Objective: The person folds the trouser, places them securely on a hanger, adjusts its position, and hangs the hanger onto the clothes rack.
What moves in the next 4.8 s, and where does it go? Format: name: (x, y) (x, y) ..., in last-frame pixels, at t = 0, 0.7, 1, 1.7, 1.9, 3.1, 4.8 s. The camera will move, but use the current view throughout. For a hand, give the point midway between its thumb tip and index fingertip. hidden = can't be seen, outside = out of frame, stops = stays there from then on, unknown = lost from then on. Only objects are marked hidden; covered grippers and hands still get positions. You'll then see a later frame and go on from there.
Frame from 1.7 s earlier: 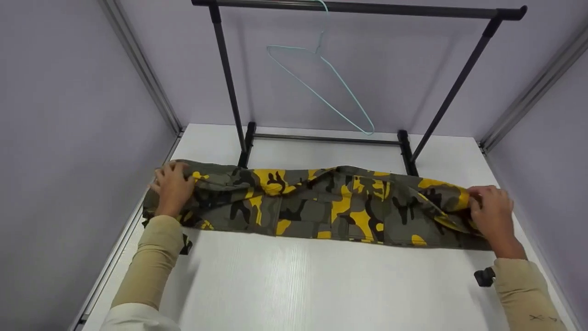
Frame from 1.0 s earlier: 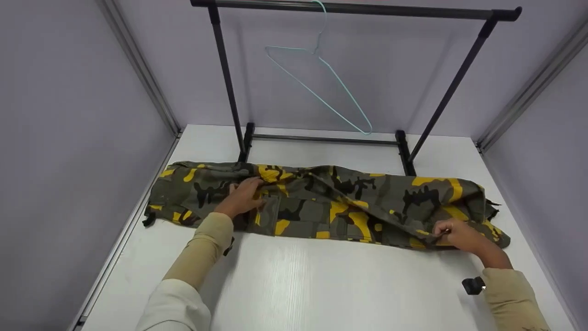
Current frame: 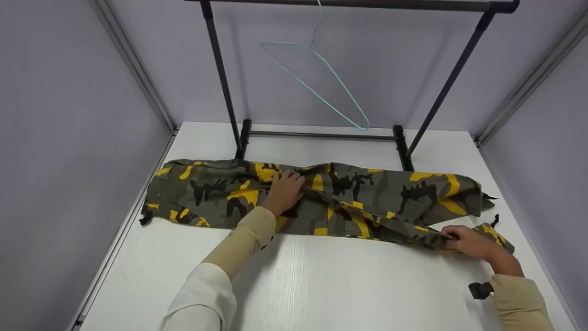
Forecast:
left hand: (301, 188) (290, 228) (287, 229) (279, 230) (279, 230) (216, 175) (222, 185)
right hand: (443, 243) (465, 210) (467, 204) (448, 210) (438, 214) (481, 193) (451, 193)

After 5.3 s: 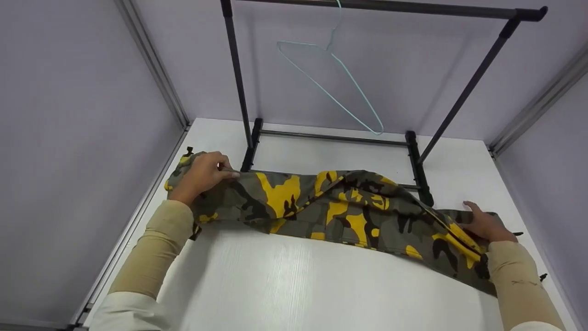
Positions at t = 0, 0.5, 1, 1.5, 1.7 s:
left hand: (231, 176) (216, 186) (210, 197) (231, 198) (228, 200)
right hand: (458, 215) (448, 214) (473, 194) (452, 203) (443, 207)

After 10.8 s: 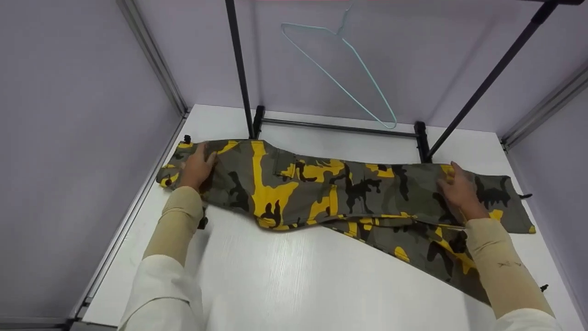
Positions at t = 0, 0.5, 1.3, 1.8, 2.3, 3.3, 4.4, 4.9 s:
left hand: (208, 147) (157, 181) (164, 163) (152, 138) (159, 178) (143, 175) (218, 222) (222, 227)
right hand: (446, 170) (409, 229) (430, 224) (443, 217) (452, 228) (525, 207) (467, 240) (468, 256)

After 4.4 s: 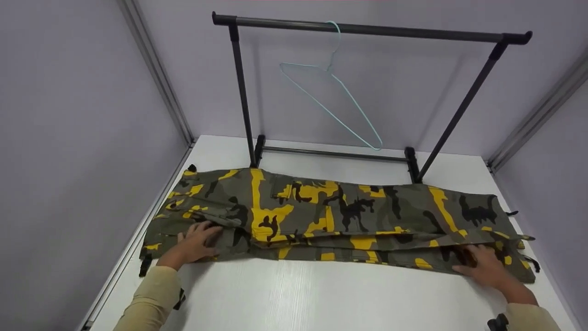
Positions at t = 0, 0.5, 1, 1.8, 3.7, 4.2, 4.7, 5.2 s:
yellow camouflage trousers: (336, 223) (336, 223) (334, 226) (335, 226) (336, 230) stops
left hand: (218, 240) (222, 245) (237, 218) (247, 231) (153, 238) unknown
right hand: (458, 257) (460, 273) (448, 250) (429, 234) (517, 284) unknown

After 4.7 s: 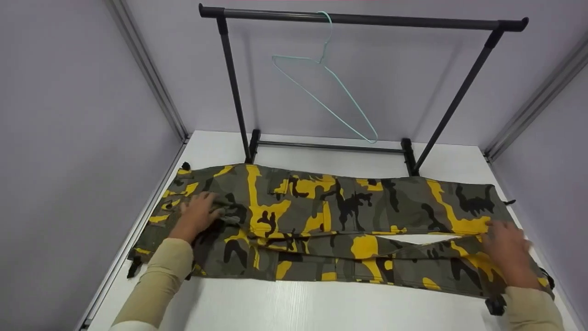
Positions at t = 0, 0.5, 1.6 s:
left hand: (215, 203) (243, 184) unknown
right hand: (473, 228) (435, 208) unknown

